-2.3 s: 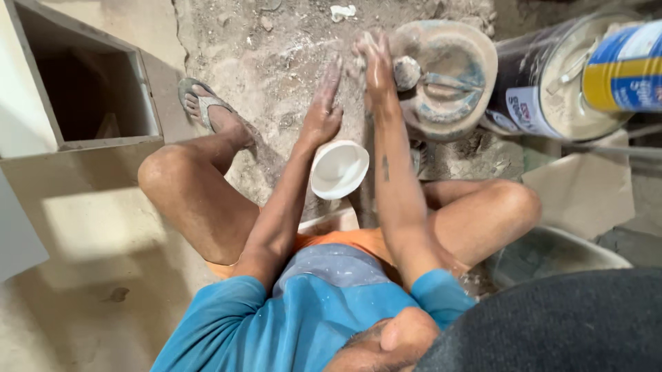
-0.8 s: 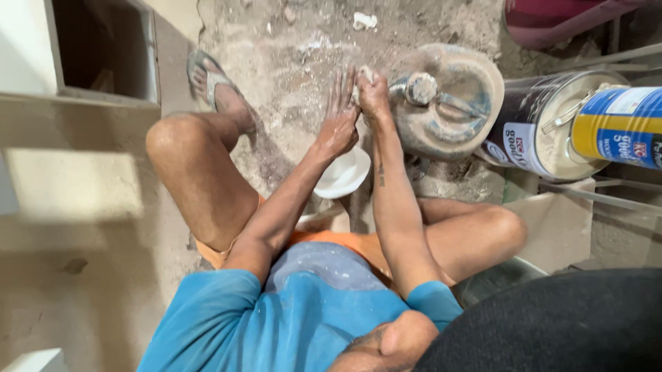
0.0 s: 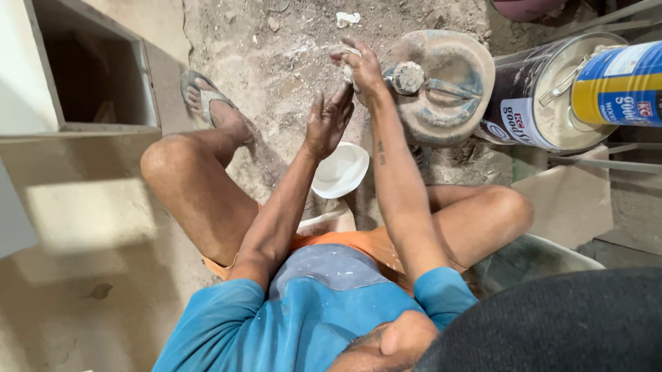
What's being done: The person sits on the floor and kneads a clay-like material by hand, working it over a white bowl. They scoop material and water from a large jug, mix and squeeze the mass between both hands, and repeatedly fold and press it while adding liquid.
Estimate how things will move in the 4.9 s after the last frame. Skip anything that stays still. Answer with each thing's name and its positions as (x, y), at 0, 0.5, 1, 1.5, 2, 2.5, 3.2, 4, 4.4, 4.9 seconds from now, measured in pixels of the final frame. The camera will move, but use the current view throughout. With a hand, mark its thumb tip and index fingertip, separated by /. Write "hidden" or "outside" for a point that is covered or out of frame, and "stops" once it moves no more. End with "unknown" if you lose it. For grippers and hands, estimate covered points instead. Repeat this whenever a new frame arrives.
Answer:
dirty beige rag: (348, 71) (345, 67) (351, 64) (320, 102) (369, 79) (358, 65) (360, 76) (380, 81) (398, 91) (371, 70)
left hand: (314, 81)/(355, 71) (316, 87)/(349, 77) (318, 84)/(354, 74) (319, 77)/(347, 60) (321, 72)/(352, 65) (316, 85)/(359, 78) (327, 88)/(360, 80) (321, 84)/(367, 75) (318, 81)/(362, 74) (333, 87)/(349, 71)
right hand: (339, 49)/(336, 22) (339, 56)/(345, 36) (347, 48)/(358, 24) (317, 107)/(317, 83) (370, 59)/(374, 37) (358, 49)/(353, 36) (357, 61)/(349, 52) (395, 67)/(389, 51) (410, 78)/(418, 58) (365, 55)/(356, 46)

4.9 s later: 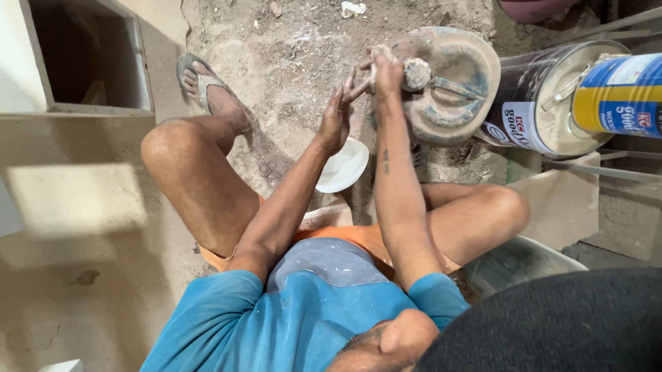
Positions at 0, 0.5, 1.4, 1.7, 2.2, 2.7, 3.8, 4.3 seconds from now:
dirty beige rag: (378, 65) (348, 83) (346, 79) (367, 104) (322, 69) (340, 133) (344, 92) (320, 91)
left hand: (339, 80)/(355, 64) (349, 68)/(358, 56) (352, 75)/(357, 73) (365, 106)/(369, 85) (331, 75)/(333, 58) (328, 135)/(354, 118) (345, 99)/(349, 85) (316, 89)/(321, 71)
right hand: (373, 49)/(364, 38) (382, 96)/(341, 88) (390, 124)/(349, 98) (410, 103)/(353, 89) (410, 102)/(350, 78) (405, 93)/(350, 72) (334, 115)/(323, 103) (379, 92)/(353, 72)

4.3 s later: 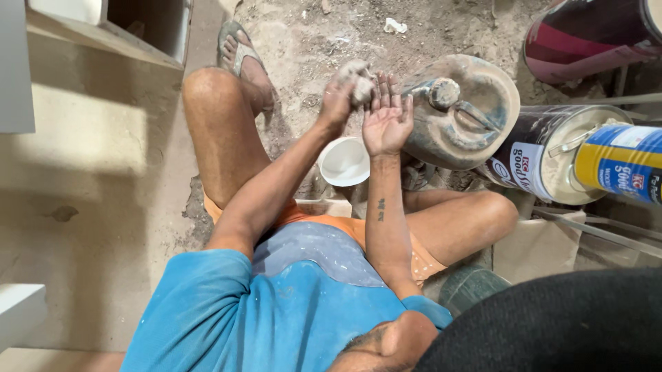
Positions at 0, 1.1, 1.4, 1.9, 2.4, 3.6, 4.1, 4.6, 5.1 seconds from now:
dirty beige rag: (357, 81) (350, 107) (365, 108) (379, 91) (428, 98) (431, 94) (416, 72) (383, 99) (398, 134)
left hand: (354, 77)/(362, 62) (327, 64)/(372, 71) (315, 63)/(354, 58) (334, 62)/(373, 51) (341, 66)/(355, 35) (305, 42)/(358, 30) (386, 113)/(386, 63) (379, 108)/(403, 80) (388, 133)/(378, 74)
right hand: (412, 93)/(393, 70) (344, 103)/(347, 81) (361, 114)/(375, 92) (382, 92)/(389, 72) (416, 103)/(426, 86) (430, 106)/(451, 87) (422, 73)/(422, 56) (385, 118)/(395, 93) (394, 148)/(396, 126)

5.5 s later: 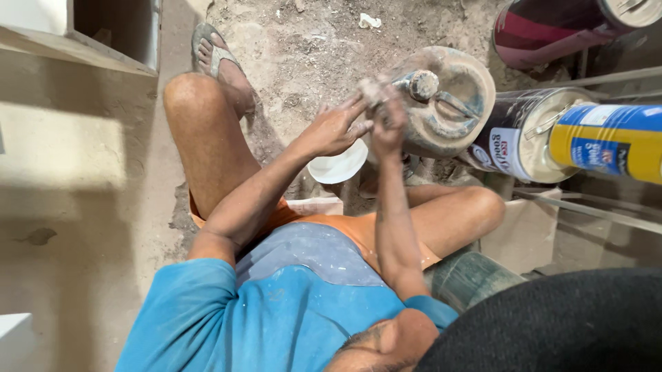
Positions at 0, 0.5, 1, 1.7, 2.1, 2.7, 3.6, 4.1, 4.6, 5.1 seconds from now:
dirty beige rag: (375, 93) (344, 109) (355, 123) (354, 108) (364, 89) (386, 93) outside outside outside (421, 27)
left hand: (369, 128)/(373, 91) (360, 125)/(367, 85) (368, 123)/(353, 50) (358, 113)/(332, 35) (352, 113)/(336, 40) (373, 97)/(371, 93) outside unknown
right hand: (381, 106)/(377, 83) (357, 128)/(347, 114) (359, 132)/(359, 119) (359, 108)/(350, 102) (360, 85)/(351, 88) (409, 90)/(398, 77) outside/(495, 1) outside/(493, 3) (464, 55)/(472, 44) (454, 45)/(448, 39)

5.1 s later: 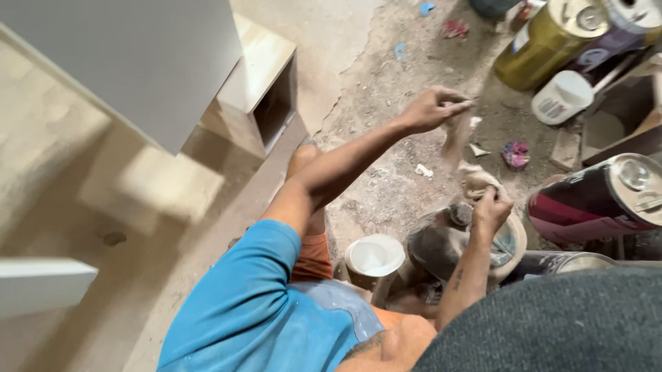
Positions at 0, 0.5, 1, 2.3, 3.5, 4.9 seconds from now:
dirty beige rag: (468, 165) (441, 217) (425, 201) (411, 221) (437, 220) (416, 247)
left hand: (468, 106)/(474, 102) (481, 192)/(490, 189) (417, 212)/(418, 182) (425, 214)/(420, 215) (420, 209)/(441, 220) (420, 253)/(429, 248)
right hand: (492, 185)/(488, 182) (449, 211)/(434, 193) (441, 221)/(427, 205) (472, 252)/(422, 216) (425, 240)/(492, 243) (420, 244)/(468, 228)

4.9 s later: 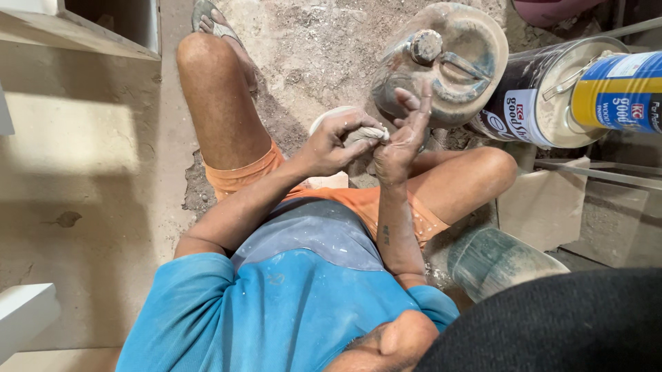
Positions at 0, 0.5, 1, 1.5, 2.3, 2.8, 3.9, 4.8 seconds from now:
dirty beige rag: (364, 136) (335, 87) (373, 99) (377, 107) (377, 104) (365, 97) (372, 116) (357, 122)
left hand: (372, 143)/(381, 132) (333, 83)/(342, 72) (373, 95)/(382, 83) (377, 122)/(378, 90) (377, 114)/(382, 89) (360, 90)/(373, 82) (360, 129)/(373, 105) (355, 136)/(370, 117)
right hand: (370, 127)/(427, 84) (348, 136)/(389, 91) (345, 123)/(376, 88) (360, 118)/(399, 98) (367, 109)/(396, 85) (352, 113)/(372, 87) (359, 164)/(354, 163) (376, 173)/(370, 167)

